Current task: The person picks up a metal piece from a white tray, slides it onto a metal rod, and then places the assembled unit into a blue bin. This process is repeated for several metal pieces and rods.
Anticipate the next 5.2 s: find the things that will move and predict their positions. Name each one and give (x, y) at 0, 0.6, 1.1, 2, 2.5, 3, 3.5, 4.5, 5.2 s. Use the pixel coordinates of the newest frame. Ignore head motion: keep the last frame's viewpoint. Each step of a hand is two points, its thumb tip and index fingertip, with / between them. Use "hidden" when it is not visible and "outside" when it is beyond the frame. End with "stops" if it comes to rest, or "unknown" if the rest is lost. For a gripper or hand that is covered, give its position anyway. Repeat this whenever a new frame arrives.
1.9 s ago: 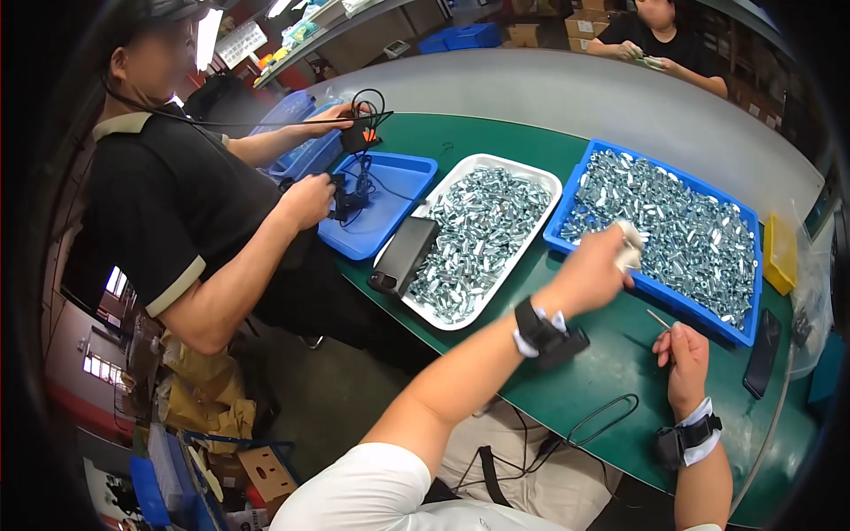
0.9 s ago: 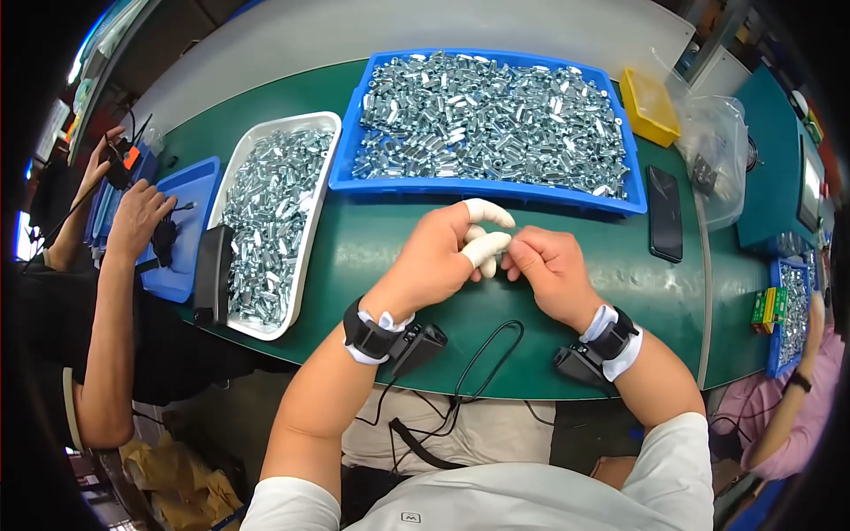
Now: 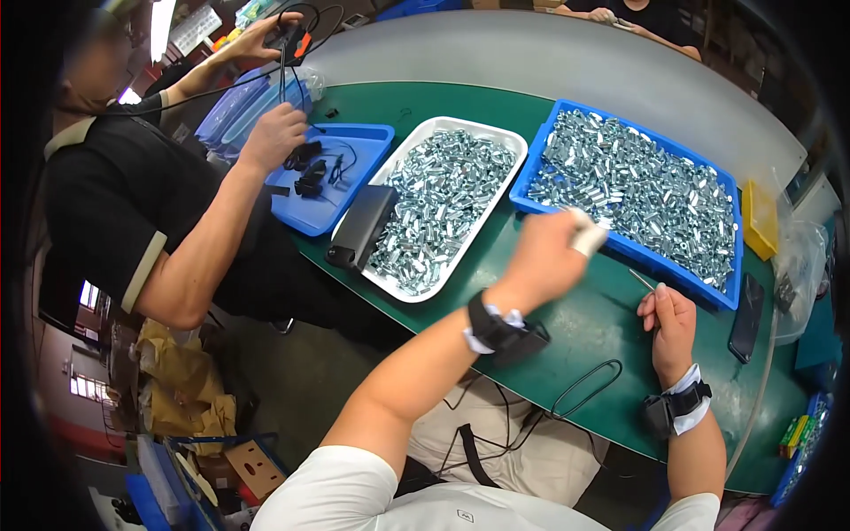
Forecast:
left hand: (601, 235)/(593, 235) (550, 193)/(555, 179) (531, 192)/(534, 191) (525, 194)/(533, 189) (527, 194)/(535, 189) (536, 187)/(538, 182) (605, 242)/(612, 243) (637, 300)/(630, 295) (637, 294)/(631, 290)

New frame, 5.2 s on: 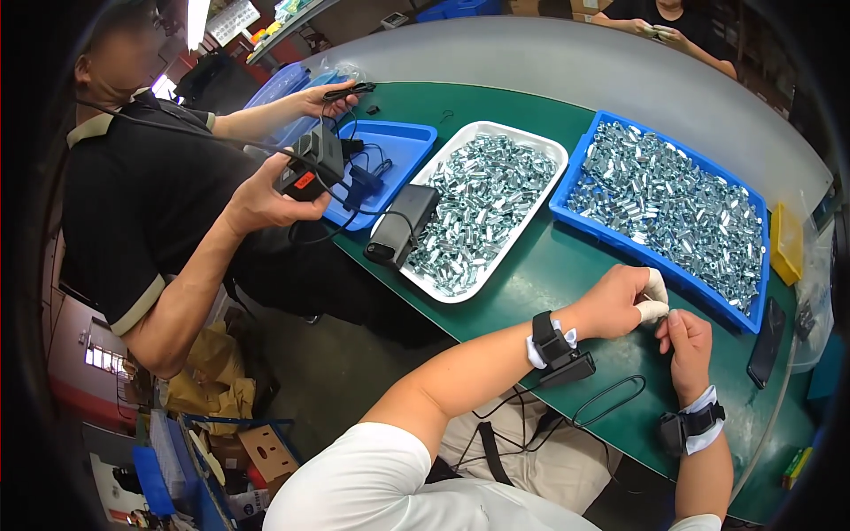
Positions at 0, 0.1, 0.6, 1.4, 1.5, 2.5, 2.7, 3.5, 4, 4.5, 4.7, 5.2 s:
thin metal rod: hidden (662, 313) (654, 294) hidden hidden (654, 298) (652, 299) (650, 295) (648, 293) (646, 299) (651, 300) (653, 300)
long black cable: (193, 134) (193, 134) (193, 134) (193, 134) (188, 163) (235, 451) (250, 410) (218, 333) (287, 175) stops
left hand: (664, 310)/(659, 307) (658, 305)/(649, 308) (516, 202)/(511, 198) (357, 165)/(331, 131) (395, 151)/(378, 109) (258, 441)/(264, 388) (287, 382)/(281, 349) (262, 308)/(254, 293) (540, 274)/(543, 257) (611, 185)/(620, 171) (613, 188)/(621, 174) (633, 203)/(632, 195)

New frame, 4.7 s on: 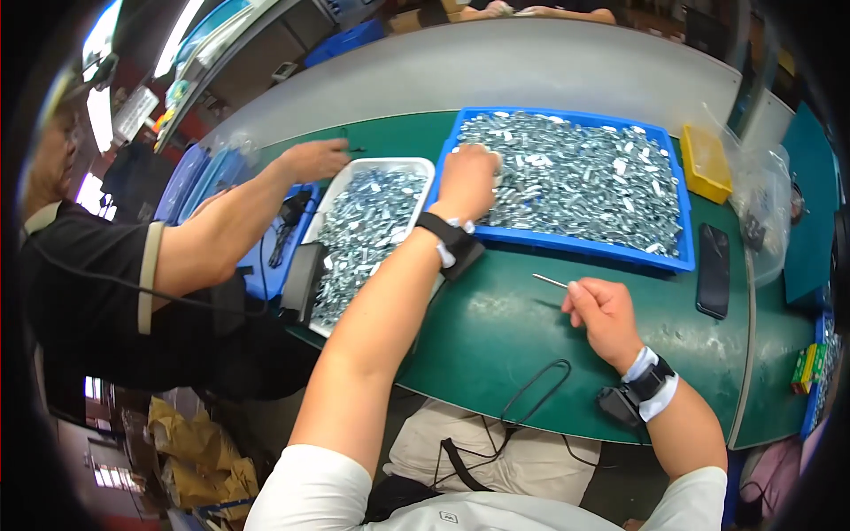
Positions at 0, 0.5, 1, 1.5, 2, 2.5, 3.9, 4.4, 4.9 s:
thin metal rod: (552, 281) (554, 281) (555, 281) (566, 278) hidden hidden (552, 279) (569, 274) (571, 276)
small silver metal piece: hidden hidden (520, 253) (536, 265) hidden hidden hidden hidden hidden
left hand: (493, 181)/(497, 164) (510, 191)/(508, 182) (520, 258)/(520, 240) (536, 270)/(537, 260) (567, 293)/(555, 294) (564, 293)/(560, 287) (484, 215)/(481, 206) (545, 250)/(544, 248) (550, 279)/(551, 272)

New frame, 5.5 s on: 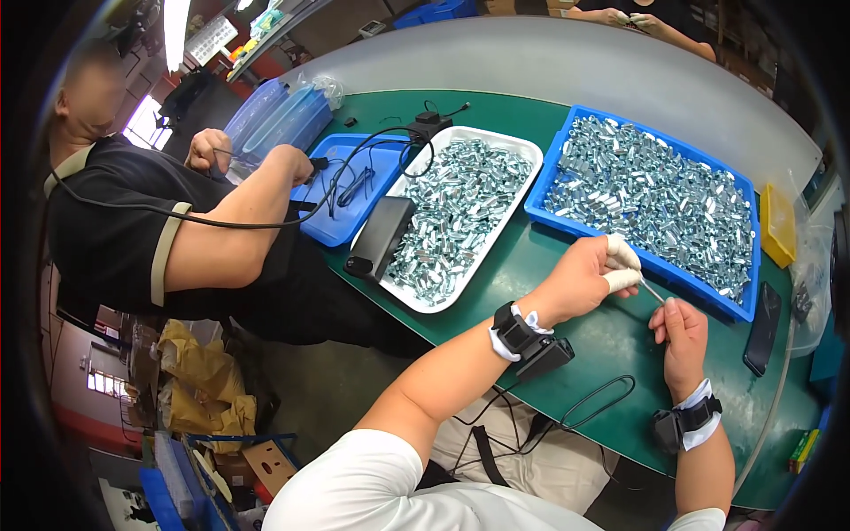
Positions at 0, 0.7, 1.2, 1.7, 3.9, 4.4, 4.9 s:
thin metal rod: (653, 293) hidden hidden (655, 293) hidden (632, 292) (640, 295)
small silver metal piece: (624, 265) (647, 288) (663, 305) hidden hidden hidden hidden
left hand: (638, 276)/(639, 274) (655, 303)/(646, 305) (658, 303)/(652, 301) (626, 262)/(621, 256) (634, 194)/(639, 177) (615, 186)/(610, 165) (678, 218)/(687, 198)

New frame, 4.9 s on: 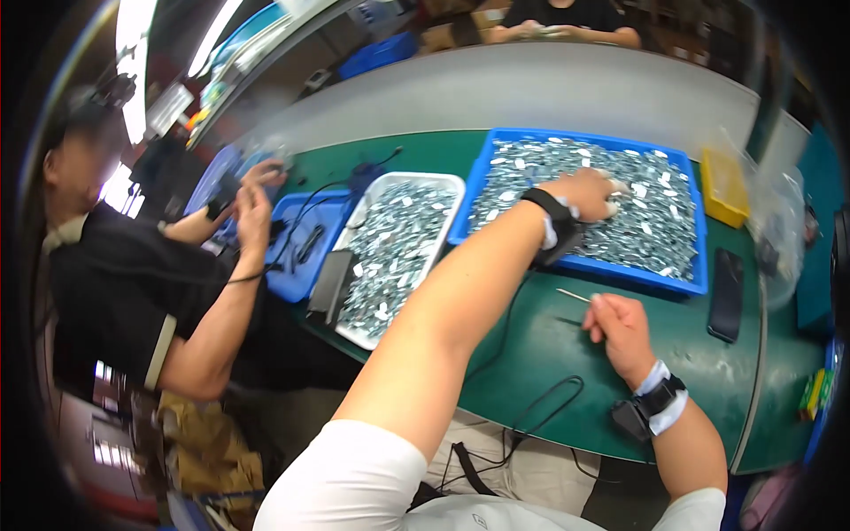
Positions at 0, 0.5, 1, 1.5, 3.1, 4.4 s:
thin metal rod: (575, 296) (579, 291) (587, 292) (586, 290) (592, 310) (579, 292)
left hand: (610, 211)/(617, 187) (561, 230)/(568, 217) (551, 211)/(558, 206) (548, 223)/(555, 209) (586, 315)/(579, 306) (506, 210)/(512, 193)

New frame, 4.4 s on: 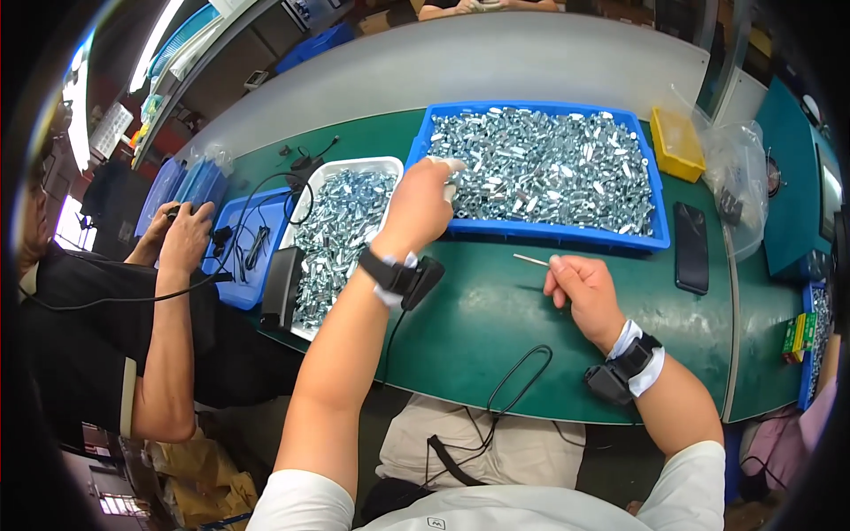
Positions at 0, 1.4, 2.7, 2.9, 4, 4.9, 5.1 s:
left hand: (449, 186)/(454, 168) (528, 268)/(528, 260) (548, 274)/(544, 271) (547, 276)/(543, 270) (433, 210)/(431, 194) (520, 247)/(519, 236) (532, 256)/(526, 253)

